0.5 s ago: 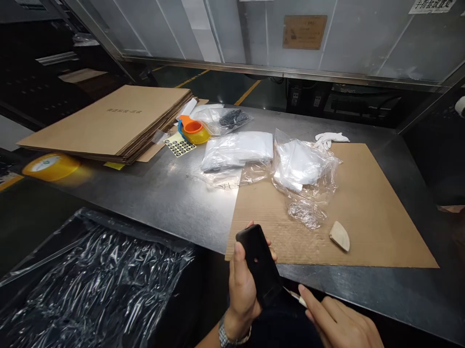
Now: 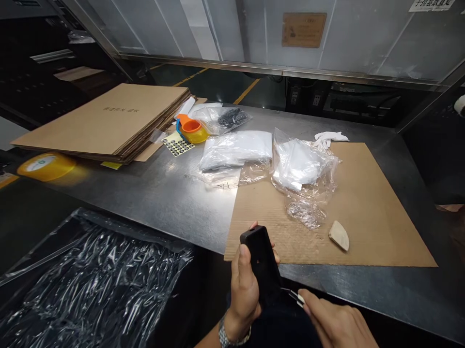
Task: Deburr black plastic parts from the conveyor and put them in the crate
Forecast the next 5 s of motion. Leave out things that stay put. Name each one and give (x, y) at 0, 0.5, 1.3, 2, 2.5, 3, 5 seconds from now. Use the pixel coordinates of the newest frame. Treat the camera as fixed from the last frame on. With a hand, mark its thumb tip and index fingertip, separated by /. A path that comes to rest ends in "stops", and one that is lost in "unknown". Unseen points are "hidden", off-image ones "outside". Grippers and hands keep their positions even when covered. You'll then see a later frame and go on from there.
black plastic housing: (262, 268) (274, 263) (302, 295) (316, 319) (305, 307) (311, 307) hidden
cream-handled deburring knife: (307, 305) (336, 279) (369, 249) stops
left hand: (244, 243)/(253, 225) (254, 234)/(268, 223) (292, 250)/(303, 270) (295, 267)/(320, 312) (288, 259)/(306, 268) (289, 267)/(297, 262) unknown

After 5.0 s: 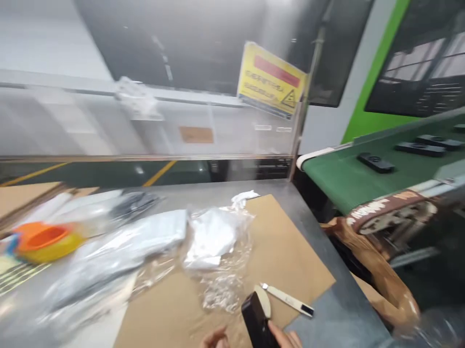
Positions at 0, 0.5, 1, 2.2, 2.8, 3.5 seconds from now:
black plastic housing: hidden hidden (158, 319) (152, 341) (152, 341) outside
crumpled clear bag of white sheets: (217, 244) (217, 244) (216, 237) (214, 236) (205, 246) (205, 249)

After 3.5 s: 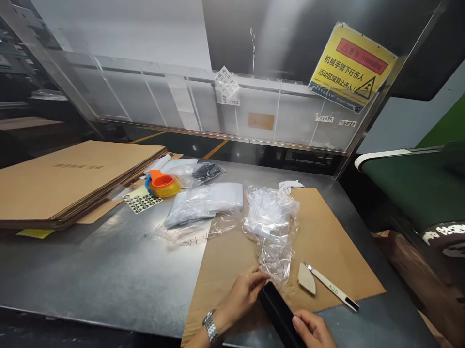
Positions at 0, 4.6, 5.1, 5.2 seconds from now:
black plastic housing: hidden (458, 177) (283, 273) hidden
right hand: (293, 316)/(291, 333) outside (316, 289)/(312, 255) unknown

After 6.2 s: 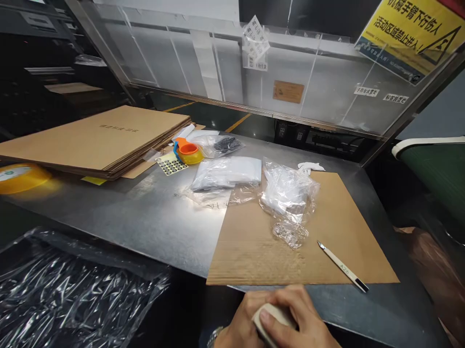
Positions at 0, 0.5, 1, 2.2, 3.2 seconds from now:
black plastic housing: hidden (269, 342) (269, 342) (266, 297) (256, 284)
beige wedge-shaped sanding block: (272, 321) (292, 325) (287, 322) (294, 295) (291, 304)
left hand: (288, 343)/(286, 328) outside/(273, 334) outside/(277, 339) (254, 261)/(281, 264) (253, 255)/(268, 259)
right hand: (280, 331)/(273, 309) (279, 327)/(276, 317) (281, 332)/(274, 318) (296, 308)/(290, 279) (298, 305)/(290, 294)

